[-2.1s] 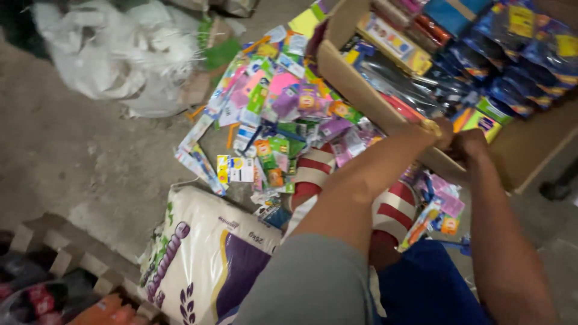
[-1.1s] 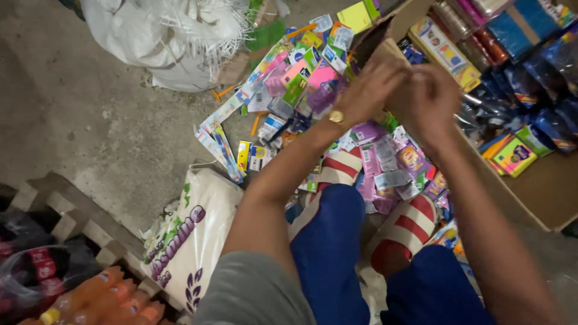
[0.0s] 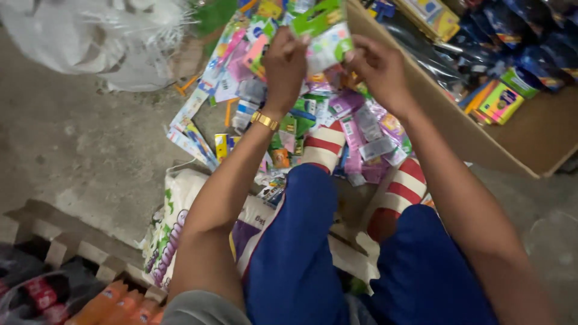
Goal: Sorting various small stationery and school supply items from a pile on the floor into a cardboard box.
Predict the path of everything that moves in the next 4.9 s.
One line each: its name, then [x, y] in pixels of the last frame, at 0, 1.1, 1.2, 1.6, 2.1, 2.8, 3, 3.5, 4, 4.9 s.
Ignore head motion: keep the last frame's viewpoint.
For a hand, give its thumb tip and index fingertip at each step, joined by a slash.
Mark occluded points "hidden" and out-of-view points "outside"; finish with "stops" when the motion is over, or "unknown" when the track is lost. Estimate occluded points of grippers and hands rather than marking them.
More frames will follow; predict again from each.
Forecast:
green and white index tabs pack: [323, 36] [434, 78] [431, 76] [437, 57] [433, 53] [430, 57] [431, 57] [427, 58] [424, 60] [423, 61]
left hand: [305, 38]/[296, 50] [401, 77]/[402, 73] [399, 78]/[403, 73] [407, 68]/[403, 62] [398, 52]/[403, 51] [395, 56]/[399, 55] [397, 57]/[402, 55] [398, 63]/[399, 57] [395, 65]/[397, 59] [400, 71]/[400, 63]
right hand: [351, 55]/[350, 43] [439, 67]/[448, 66] [440, 69]/[449, 67] [439, 73]/[449, 61] [452, 62]/[443, 58] [449, 66]/[442, 61] [449, 68]/[443, 61] [446, 67]/[440, 62] [442, 68]/[436, 62] [439, 71]/[440, 64]

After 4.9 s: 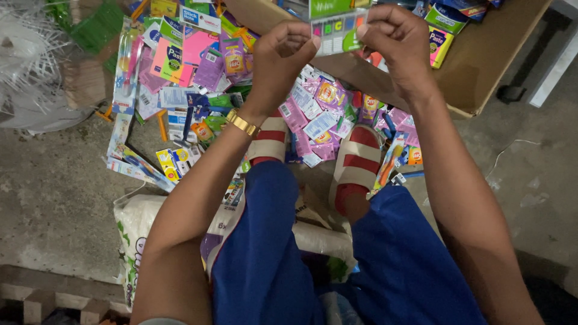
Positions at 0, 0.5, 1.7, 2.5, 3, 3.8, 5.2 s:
green and white index tabs pack: [339, 24] [352, 43] outside [436, 42] [448, 38] stops
pink sticky notes pack with blue label: [199, 42] [199, 42] [199, 42] [199, 42] [199, 42] [199, 42] outside
left hand: [317, 42]/[316, 33] [325, 49]/[319, 48] outside [412, 49]/[399, 34] outside/[393, 6] [178, 63]/[179, 60] [302, 22]/[302, 13]
right hand: [361, 31]/[362, 22] [373, 38]/[378, 31] [500, 18]/[504, 6] [418, 65]/[430, 66] [428, 82]/[428, 75] [218, 78]/[196, 60] [345, 14]/outside

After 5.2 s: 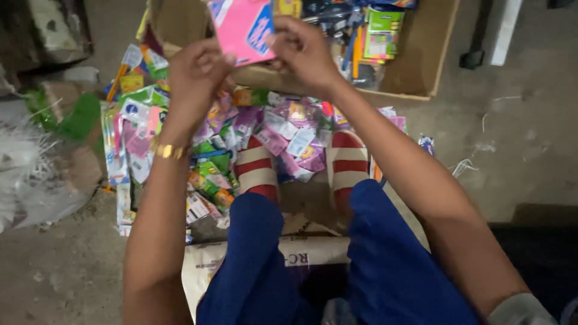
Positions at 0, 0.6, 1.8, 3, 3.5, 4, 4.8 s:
pink sticky notes pack with blue label: [244, 27] [379, 33] [378, 31] [378, 31] [378, 31] [378, 31] hidden
multicolor Paste sticky notes pack: [159, 117] [159, 117] [159, 117] [143, 102] [155, 76] outside [379, 26]
left hand: [232, 62]/[231, 54] [358, 41]/[359, 42] [263, 47]/[260, 33] [146, 112]/[145, 107] [157, 112]/[157, 102] [256, 36]/[256, 29] [355, 54]/[350, 48]
right hand: [267, 43]/[264, 32] [389, 46]/[387, 36] [294, 37]/[287, 35] [177, 116]/[166, 105] [186, 96]/[185, 92] [298, 18]/[297, 18] [382, 53]/[404, 34]

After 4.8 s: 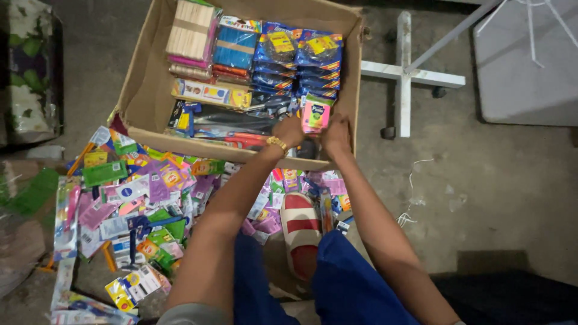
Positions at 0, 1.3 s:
multicolor Paste sticky notes pack: [316, 114] [305, 121]
left hand: [301, 133]/[297, 129] [290, 130]/[287, 126]
right hand: [321, 133]/[334, 119] [308, 118]/[308, 114]

